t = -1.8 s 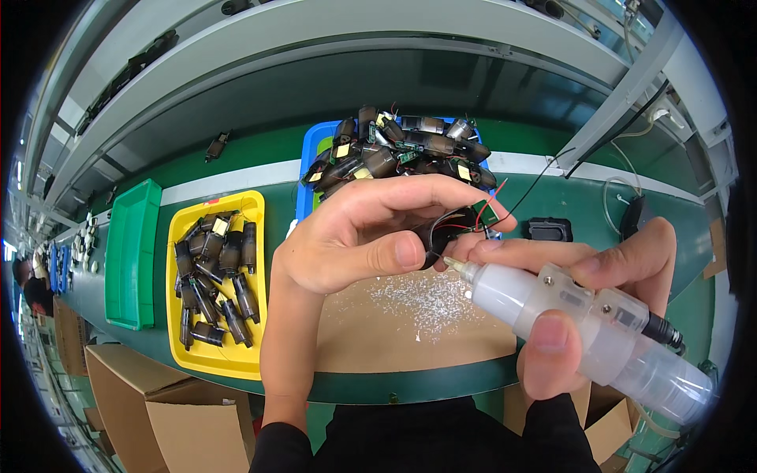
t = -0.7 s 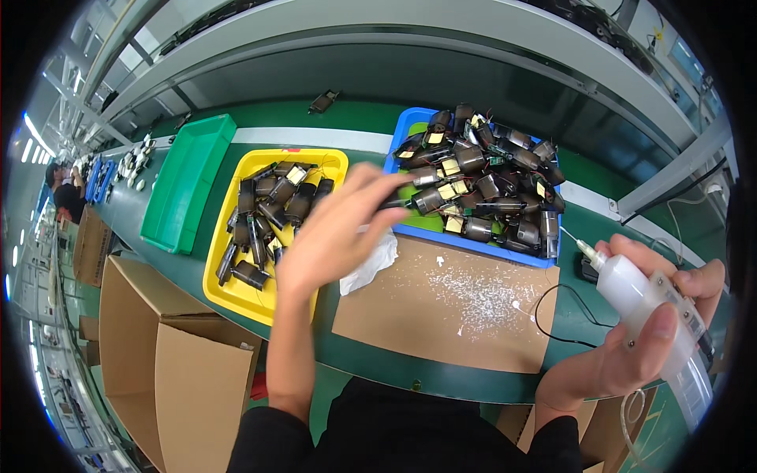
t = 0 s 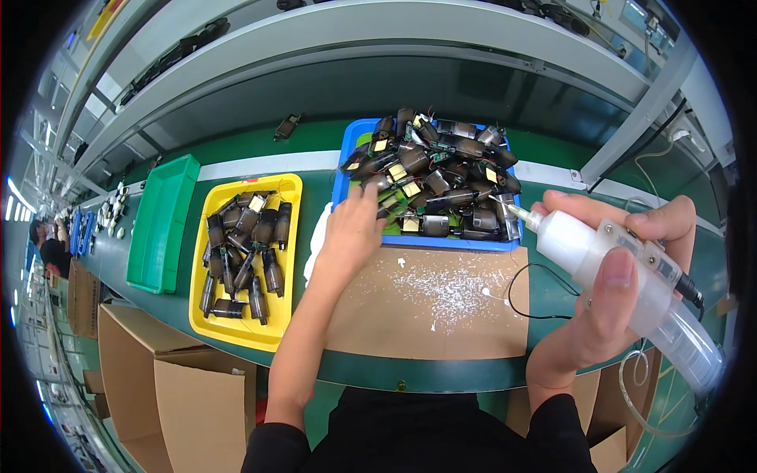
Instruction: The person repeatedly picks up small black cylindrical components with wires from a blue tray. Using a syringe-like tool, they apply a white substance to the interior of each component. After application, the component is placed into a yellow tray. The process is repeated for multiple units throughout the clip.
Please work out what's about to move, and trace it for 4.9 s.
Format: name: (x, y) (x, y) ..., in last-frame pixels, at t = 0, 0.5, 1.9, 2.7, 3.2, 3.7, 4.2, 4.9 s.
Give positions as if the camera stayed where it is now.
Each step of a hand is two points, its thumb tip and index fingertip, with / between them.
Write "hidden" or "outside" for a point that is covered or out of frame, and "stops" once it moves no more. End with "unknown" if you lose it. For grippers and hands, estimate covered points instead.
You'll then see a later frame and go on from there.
white glue syringe dispenser: (621, 284) (618, 278) (589, 286) (582, 284) (580, 288) (581, 289) (610, 293) (636, 265)
black cylindrical component with wires: (388, 203) (433, 150) (469, 193) (466, 194) (459, 200) (458, 202) (350, 203) (281, 271)
black cylindrical component with wires: (287, 125) (287, 125) (287, 125) (287, 125) (287, 125) (287, 125) (338, 106) (370, 97)
left hand: (378, 220)/(373, 189) (416, 106)/(465, 108) (449, 195)/(499, 177) (440, 201)/(498, 181) (435, 206)/(495, 190) (434, 206)/(496, 190) (370, 215)/(382, 177) (389, 115)/(370, 105)
right hand: (619, 243)/(638, 226) (612, 227)/(634, 225) (561, 257)/(607, 228) (555, 261)/(608, 232) (551, 267)/(608, 238) (553, 268)/(608, 237) (625, 274)/(635, 239) (597, 211)/(612, 206)

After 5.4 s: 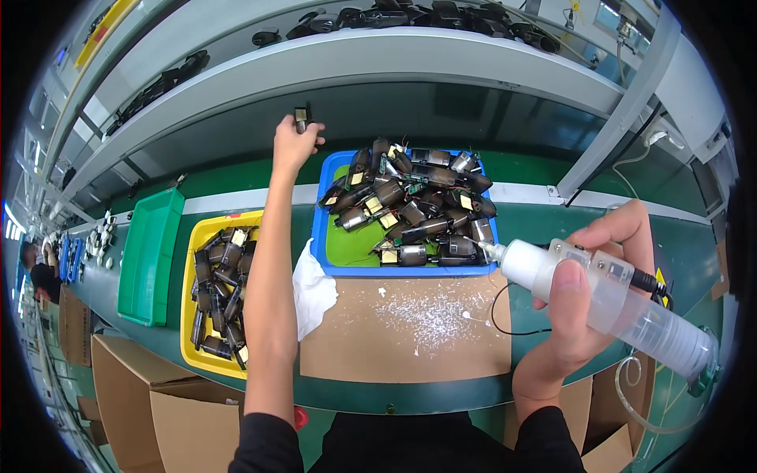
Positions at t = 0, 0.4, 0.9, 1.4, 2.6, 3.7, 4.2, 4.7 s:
white glue syringe dispenser: (603, 302) (595, 328) (555, 338) (544, 333) (533, 350) (541, 346) (582, 330) (586, 323)
black cylindrical component with wires: (302, 118) (380, 197) (411, 262) (408, 260) (404, 269) (403, 269) (300, 251) hidden
left hand: (314, 124)/(309, 121) (360, 151)/(426, 152) (389, 254)/(464, 222) (386, 258)/(453, 222) (373, 286)/(446, 245) (376, 294)/(448, 243) (309, 265)/(307, 233) (355, 229)/(354, 208)
right hand: (567, 260)/(586, 240) (564, 287)/(594, 256) (510, 326)/(570, 267) (488, 324)/(561, 268) (493, 351)/(569, 289) (509, 341)/(578, 289) (584, 321)/(613, 264) (572, 301)/(617, 254)

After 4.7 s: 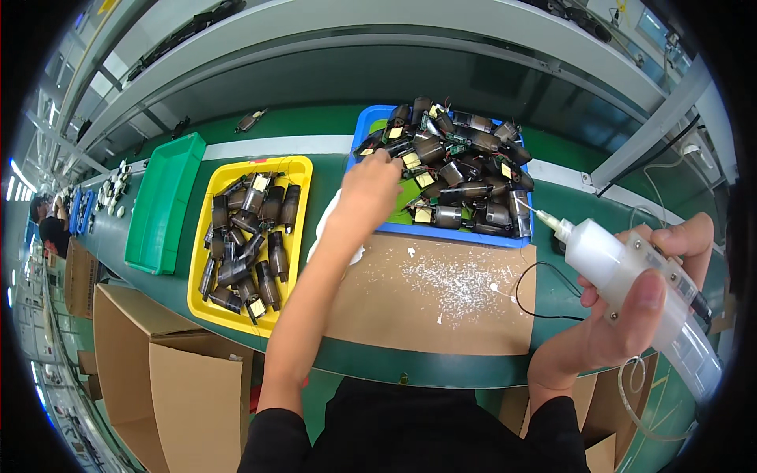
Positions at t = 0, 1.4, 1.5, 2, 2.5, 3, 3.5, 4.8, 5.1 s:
white glue syringe dispenser: (639, 292) (603, 296) (599, 295) (598, 299) (599, 300) (601, 303) (599, 305) (637, 280) (636, 290)
black cylindrical component with wires: (397, 164) (479, 211) (478, 211) (482, 205) (478, 214) (472, 220) (469, 222) (268, 194) hidden
black cylindrical component with wires: hidden hidden hidden hidden hidden hidden hidden (461, 190) (488, 187)
left hand: (393, 184)/(395, 163) (466, 192)/(518, 180) (464, 195)/(518, 181) (464, 203)/(516, 185) (467, 212)/(519, 196) (456, 235)/(526, 193) (454, 229)/(517, 206) (283, 201)/(274, 175) (473, 200)/(477, 179)
right hand: (634, 263)/(665, 233) (598, 238)/(643, 221) (596, 240)/(641, 223) (592, 252)/(639, 232) (592, 265)/(636, 241) (588, 275)/(634, 248) (583, 288)/(630, 253) (642, 253)/(664, 226) (637, 250)/(658, 222)

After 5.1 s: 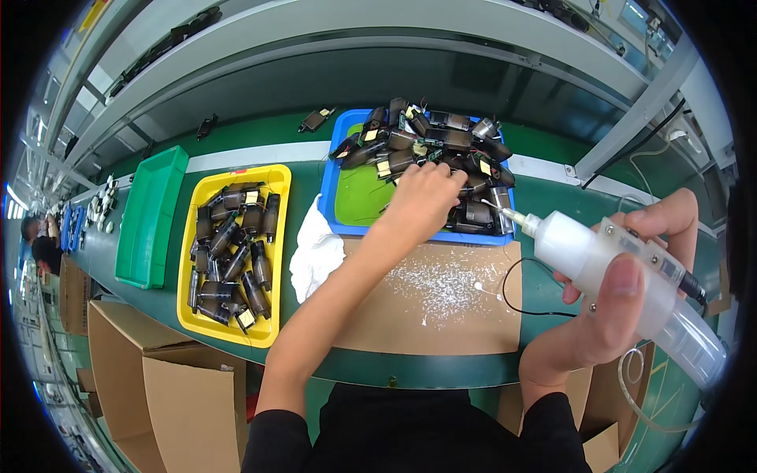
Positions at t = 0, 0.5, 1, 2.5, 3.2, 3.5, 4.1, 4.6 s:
white glue syringe dispenser: (621, 286) (629, 288) (606, 277) (580, 287) (581, 295) (582, 296) (595, 307) (614, 245)
black cylindrical component with wires: (464, 186) (355, 91) (439, 161) (447, 202) (447, 208) (446, 211) (422, 185) (249, 192)
left hand: (454, 200)/(457, 178) (345, 108)/(354, 87) (420, 152)/(489, 155) (432, 226)/(500, 198) (427, 225)/(500, 208) (428, 231)/(501, 209) (421, 202)/(484, 180) (265, 190)/(260, 169)
right hand: (618, 245)/(643, 213) (623, 257)/(651, 217) (584, 243)/(625, 206) (547, 267)/(584, 232) (563, 277)/(598, 241) (566, 277)/(601, 241) (581, 289)/(618, 246) (585, 204)/(607, 185)

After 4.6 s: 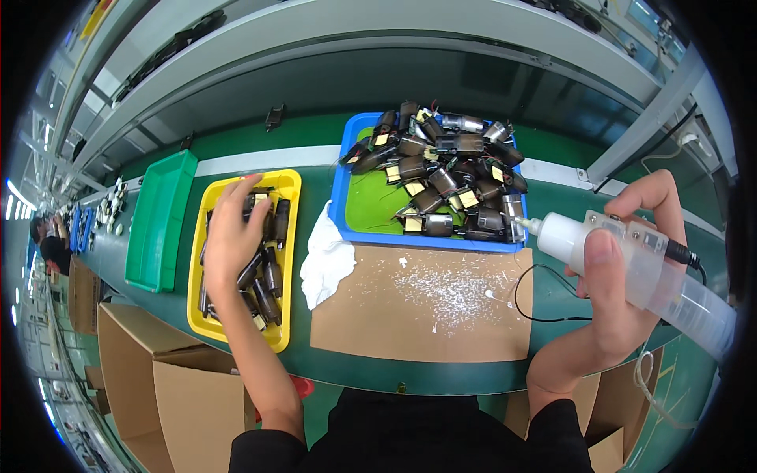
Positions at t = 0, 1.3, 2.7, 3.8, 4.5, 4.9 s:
white glue syringe dispenser: (627, 270) (683, 263) (670, 283) (592, 318) (585, 322) (574, 339)
black cylindrical component with wires: hidden (413, 102) (370, 87) (462, 215) (455, 225) (457, 230)
left hand: (271, 200)/(266, 177) (422, 99)/(412, 94) (347, 98)/(385, 71) (428, 220)/(495, 200) (429, 257)/(502, 208) (412, 275)/(505, 208)
right hand: (600, 228)/(623, 203) (672, 209)/(673, 204) (653, 224)/(664, 213) (566, 293)/(625, 252) (564, 300)/(624, 263) (565, 313)/(627, 277)

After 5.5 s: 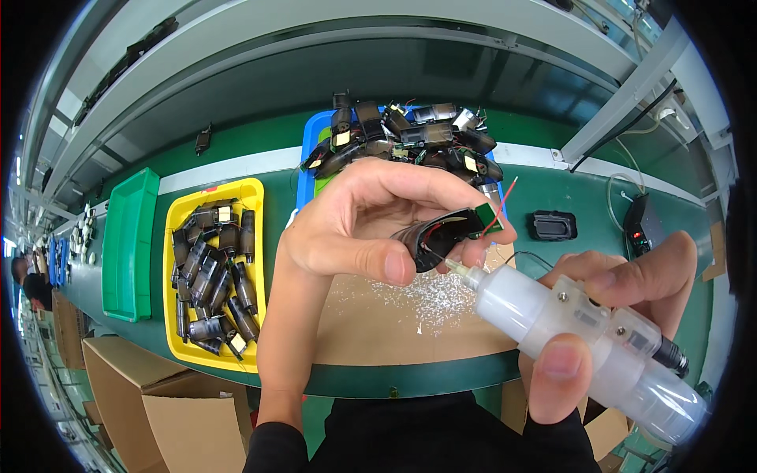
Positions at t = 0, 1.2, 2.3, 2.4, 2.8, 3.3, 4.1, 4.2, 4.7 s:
white glue syringe dispenser: (584, 345) (587, 344) (483, 300) (487, 306) (479, 324) (543, 329) (506, 362) (503, 365) (500, 372)
black cylindrical component with wires: (341, 101) (341, 101) hidden hidden (375, 35) (393, 244) (393, 305) stops
left hand: (396, 288)/(487, 212) (394, 293)/(483, 218) (398, 94)/(377, 82) (413, 98)/(389, 83) (391, 54)/(386, 49) (366, 213)/(418, 203) (393, 333)/(432, 277) (394, 341)/(434, 281) (389, 349)/(430, 295)
right hand: (568, 332)/(628, 280) (578, 346)/(628, 275) (437, 314)/(451, 291) (442, 320)/(455, 295) (440, 319)/(451, 302) (486, 313)/(503, 290) (453, 339)/(479, 319) (446, 343)/(476, 321) (437, 354)/(469, 326)

